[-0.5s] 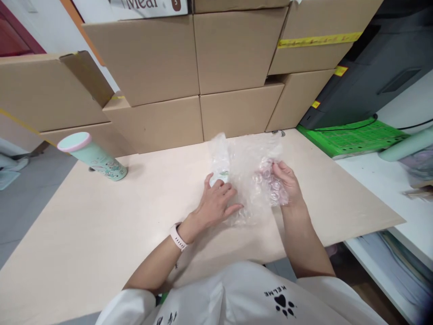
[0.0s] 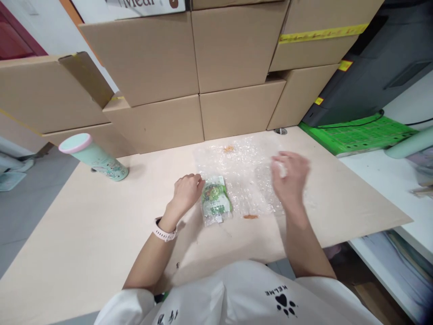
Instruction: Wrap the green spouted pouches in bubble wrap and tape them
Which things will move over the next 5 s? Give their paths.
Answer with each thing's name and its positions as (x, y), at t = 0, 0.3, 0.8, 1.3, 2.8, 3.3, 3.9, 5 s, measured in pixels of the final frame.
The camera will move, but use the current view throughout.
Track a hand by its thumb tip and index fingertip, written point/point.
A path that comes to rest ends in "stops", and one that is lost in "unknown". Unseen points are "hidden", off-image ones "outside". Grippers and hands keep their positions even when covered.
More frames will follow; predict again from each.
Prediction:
green and white spouted pouch: (215, 199) (212, 199) (188, 200) (212, 198) (208, 199) (209, 199) stops
clear bubble wrap sheet with orange tape: (249, 177) (251, 180) (243, 183) (260, 179) (259, 177) (260, 176) (260, 178) (245, 180)
left hand: (201, 180)/(200, 184) (203, 178)/(199, 174) (183, 169)/(182, 174) (195, 190)/(195, 188) (201, 198)/(197, 202) (199, 197)/(195, 197) (201, 196)/(196, 200) (225, 199)/(229, 193)
right hand: (273, 167)/(271, 162) (224, 196)/(217, 190) (209, 220)/(202, 207) (225, 194)/(228, 198) (218, 199)/(216, 196) (219, 199)/(217, 192) (220, 195)/(224, 198) (223, 206)/(224, 211)

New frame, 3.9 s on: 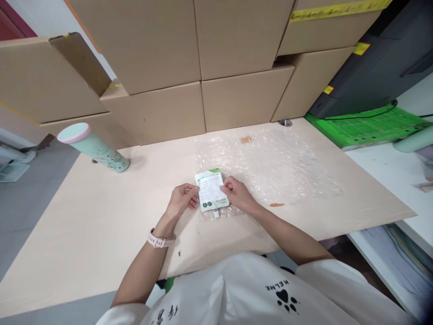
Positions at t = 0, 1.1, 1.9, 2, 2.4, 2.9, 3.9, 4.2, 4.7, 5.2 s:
green and white spouted pouch: (212, 190) (212, 188) (210, 191) (219, 190) (220, 184) (224, 188) (255, 196) (255, 198) (250, 194) (246, 195)
clear bubble wrap sheet with orange tape: (262, 170) (247, 172) (233, 173) (234, 173) (234, 175) (234, 175) (262, 187) (262, 188) (255, 184) (248, 180)
left hand: (202, 188)/(197, 191) (226, 191)/(230, 185) (207, 193)/(195, 178) (221, 198)/(210, 178) (234, 210)/(241, 192) (219, 198)/(221, 193) (248, 222)/(265, 203) (261, 234)/(266, 212) (257, 232)/(262, 212) (257, 230)/(261, 210)
right hand: (221, 187)/(225, 190) (224, 197)/(225, 203) (221, 196)/(216, 192) (222, 200)/(216, 197) (239, 198)/(235, 198) (231, 194)/(231, 197) (283, 195)/(285, 207) (276, 194)/(273, 203) (263, 195)/(267, 184) (258, 192)/(264, 178)

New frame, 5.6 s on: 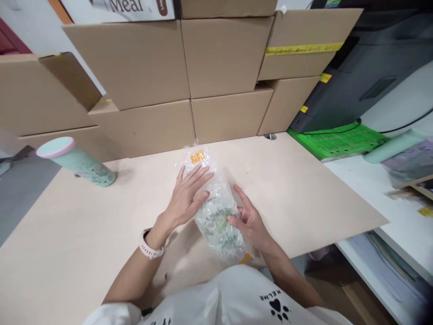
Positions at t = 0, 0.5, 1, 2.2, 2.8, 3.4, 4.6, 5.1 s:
green and white spouted pouch: (221, 225) (214, 191) (211, 193) (212, 192) (215, 191) (205, 200) (181, 207) (183, 209)
clear bubble wrap sheet with orange tape: (215, 209) (215, 194) (213, 195) (221, 187) (221, 172) (239, 168) (223, 180) (226, 183)
left hand: (210, 193)/(217, 178) (210, 184)/(204, 176) (211, 193)/(206, 173) (207, 187)/(209, 184) (225, 210)/(228, 201) (201, 188)/(193, 196) (167, 180)/(162, 174) (183, 206)/(183, 185)
right hand: (230, 215)/(236, 186) (221, 183)/(226, 168) (209, 187)/(202, 173) (224, 179)/(227, 180) (243, 175)/(245, 179) (286, 155)/(292, 158) (200, 223)/(193, 211) (203, 215)/(204, 213)

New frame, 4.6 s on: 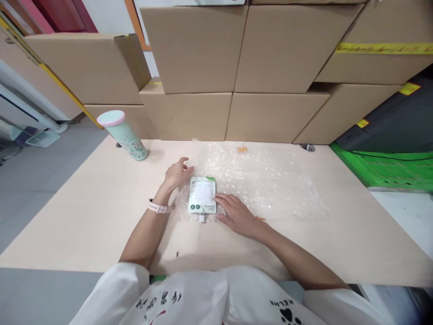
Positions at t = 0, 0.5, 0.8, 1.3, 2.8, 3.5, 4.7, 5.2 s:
green and white spouted pouch: (202, 195) (203, 198) (201, 198) (197, 194) (225, 192) (227, 194) (236, 189) (237, 190)
clear bubble wrap sheet with orange tape: (250, 181) (253, 183) (253, 183) (253, 183) (258, 181) (262, 179) (249, 176) (251, 176)
left hand: (193, 167)/(189, 160) (203, 195)/(206, 176) (204, 183)/(200, 182) (206, 170)/(197, 178) (231, 200)/(230, 191) (221, 198)/(221, 188) (239, 218)/(250, 203) (242, 217)/(250, 206)
right hand: (217, 216)/(212, 202) (221, 209)/(222, 207) (222, 207)/(222, 207) (224, 205)/(222, 207) (234, 191)/(222, 193) (236, 196)/(232, 196) (250, 202)/(250, 207) (259, 205)/(259, 210)

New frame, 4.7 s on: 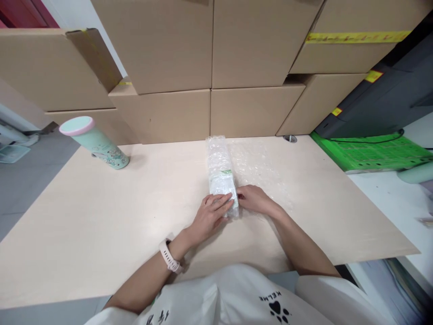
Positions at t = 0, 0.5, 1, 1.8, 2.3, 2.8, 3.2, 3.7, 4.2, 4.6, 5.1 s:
green and white spouted pouch: (223, 189) (224, 190) (224, 190) (238, 180) (236, 185) (230, 194) (227, 198) (224, 202) (213, 223) (216, 201) (215, 191)
clear bubble wrap sheet with orange tape: (235, 173) (237, 174) (237, 177) (236, 168) (236, 172) (233, 179) (226, 182) (219, 180) (215, 220) (217, 203) (216, 193)
left hand: (228, 218)/(237, 201) (232, 216)/(238, 204) (219, 197)/(209, 184) (243, 202)/(251, 185) (247, 207)/(252, 194) (238, 218)/(244, 204) (234, 224)/(238, 207) (229, 221)/(232, 208) (188, 196)/(206, 180) (212, 193)/(211, 185) (216, 184)/(205, 169)
right hand: (238, 200)/(239, 205) (247, 202)/(248, 207) (237, 200)/(234, 200) (249, 200)/(246, 200) (261, 183)/(269, 185) (250, 190)/(258, 192) (236, 202)/(233, 200) (226, 197)/(226, 188) (220, 216)/(220, 200) (222, 195)/(230, 187) (222, 197)/(217, 180)

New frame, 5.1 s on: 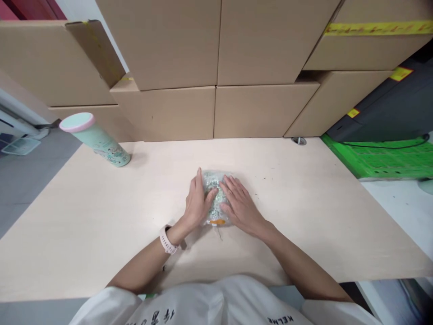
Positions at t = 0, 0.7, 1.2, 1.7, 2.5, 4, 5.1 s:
green and white spouted pouch: (216, 194) (217, 197) (215, 189) (223, 197) (217, 193) (195, 209) (201, 205)
clear bubble wrap sheet with orange tape: (216, 196) (217, 198) (215, 188) (224, 179) (239, 182) (259, 194) (257, 197)
left hand: (217, 187)/(207, 170) (207, 192)/(203, 175) (210, 199)/(200, 179) (207, 200)/(202, 183) (219, 209)/(216, 188) (186, 182)/(186, 175) (204, 183)/(202, 185)
right hand: (223, 201)/(218, 183) (232, 188)/(228, 183) (219, 199)/(233, 173) (245, 183)/(238, 180) (263, 177)/(254, 175) (214, 222)/(211, 214) (218, 217)/(215, 220)

